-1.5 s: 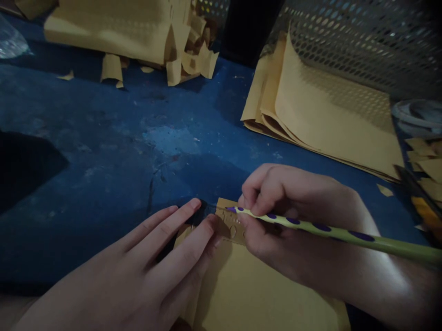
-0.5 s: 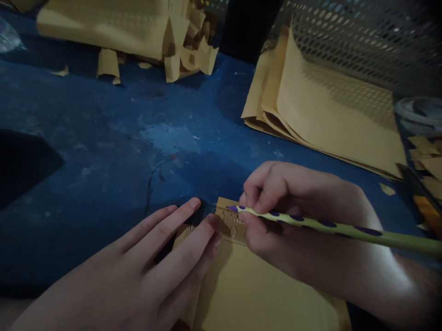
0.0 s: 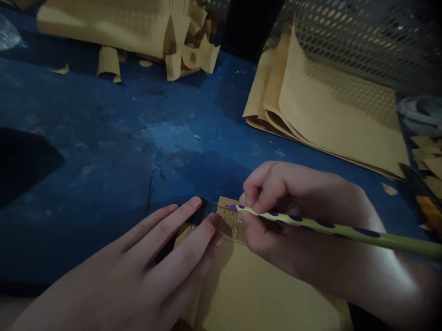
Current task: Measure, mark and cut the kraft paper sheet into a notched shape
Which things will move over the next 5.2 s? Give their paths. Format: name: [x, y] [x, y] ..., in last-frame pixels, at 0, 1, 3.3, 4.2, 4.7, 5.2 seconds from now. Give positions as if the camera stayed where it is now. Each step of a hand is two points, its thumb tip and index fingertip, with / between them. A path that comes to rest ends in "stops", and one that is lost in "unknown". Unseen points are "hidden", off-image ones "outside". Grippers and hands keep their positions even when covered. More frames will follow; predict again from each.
yellow-green pencil with purple spots: [335, 229] [334, 230] [339, 226] [335, 248] stops
clear plastic stencil ruler: [235, 227] [235, 227] [235, 237] stops
left hand: [201, 324]/[218, 247] [203, 319]/[221, 244] [185, 304]/[210, 248] [196, 327]/[218, 247] [191, 302]/[218, 242] [193, 311]/[219, 245]
right hand: [255, 213]/[269, 221] [253, 215]/[270, 223] [264, 209]/[291, 221] [258, 233]/[283, 242] [258, 232]/[281, 240] [258, 228]/[280, 238]

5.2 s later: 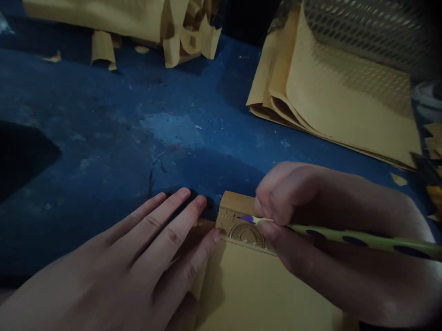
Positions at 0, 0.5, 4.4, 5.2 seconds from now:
yellow-green pencil with purple spots: [345, 237] [342, 230] hidden [403, 177]
clear plastic stencil ruler: [242, 230] [241, 230] hidden [245, 250]
notched kraft paper sheet: [266, 290] [266, 290] [266, 290] [326, 192]
right hand: [263, 220]/[288, 229] [258, 218]/[279, 223] [302, 184]/[291, 190] [385, 96]/[425, 83]

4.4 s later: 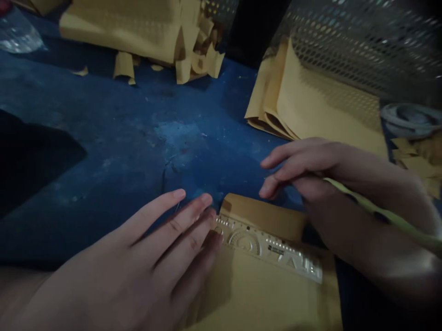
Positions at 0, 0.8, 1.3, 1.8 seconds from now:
yellow-green pencil with purple spots: [376, 212] [356, 176] [322, 176] [347, 175]
clear plastic stencil ruler: hidden [242, 239] [241, 251] [233, 242]
notched kraft paper sheet: [266, 290] [284, 182] [268, 185] [277, 186]
right hand: [286, 180]/[277, 183] [341, 119]/[362, 112] [323, 140]/[322, 123] [327, 142]/[332, 135]

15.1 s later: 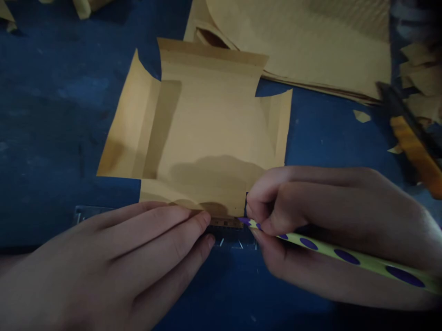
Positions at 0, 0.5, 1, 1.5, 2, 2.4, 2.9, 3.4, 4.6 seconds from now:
yellow-green pencil with purple spots: [335, 253] hidden [295, 321] outside hidden hidden hidden hidden hidden
clear plastic stencil ruler: hidden hidden [212, 230] [173, 233] [161, 240] [160, 233] [163, 231] stops
right hand: [267, 220]/[287, 236] [273, 231]/[272, 252] [245, 254]/[246, 271] [237, 249]/[205, 246] unknown

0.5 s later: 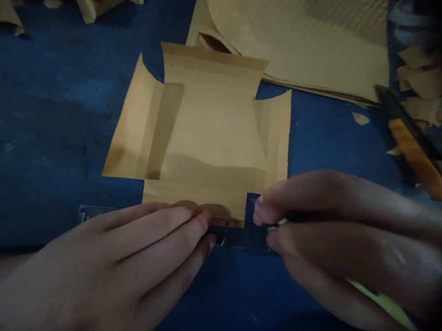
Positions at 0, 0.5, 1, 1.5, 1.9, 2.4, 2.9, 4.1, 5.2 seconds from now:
yellow-green pencil with purple spots: hidden [295, 319] outside hidden hidden hidden hidden hidden hidden
clear plastic stencil ruler: hidden [214, 230] [175, 233] [163, 240] [163, 232] [166, 230] [168, 231] [166, 229] [172, 228]
right hand: [274, 231]/[273, 251] [246, 254]/[247, 270] [238, 248]/[207, 245] unknown

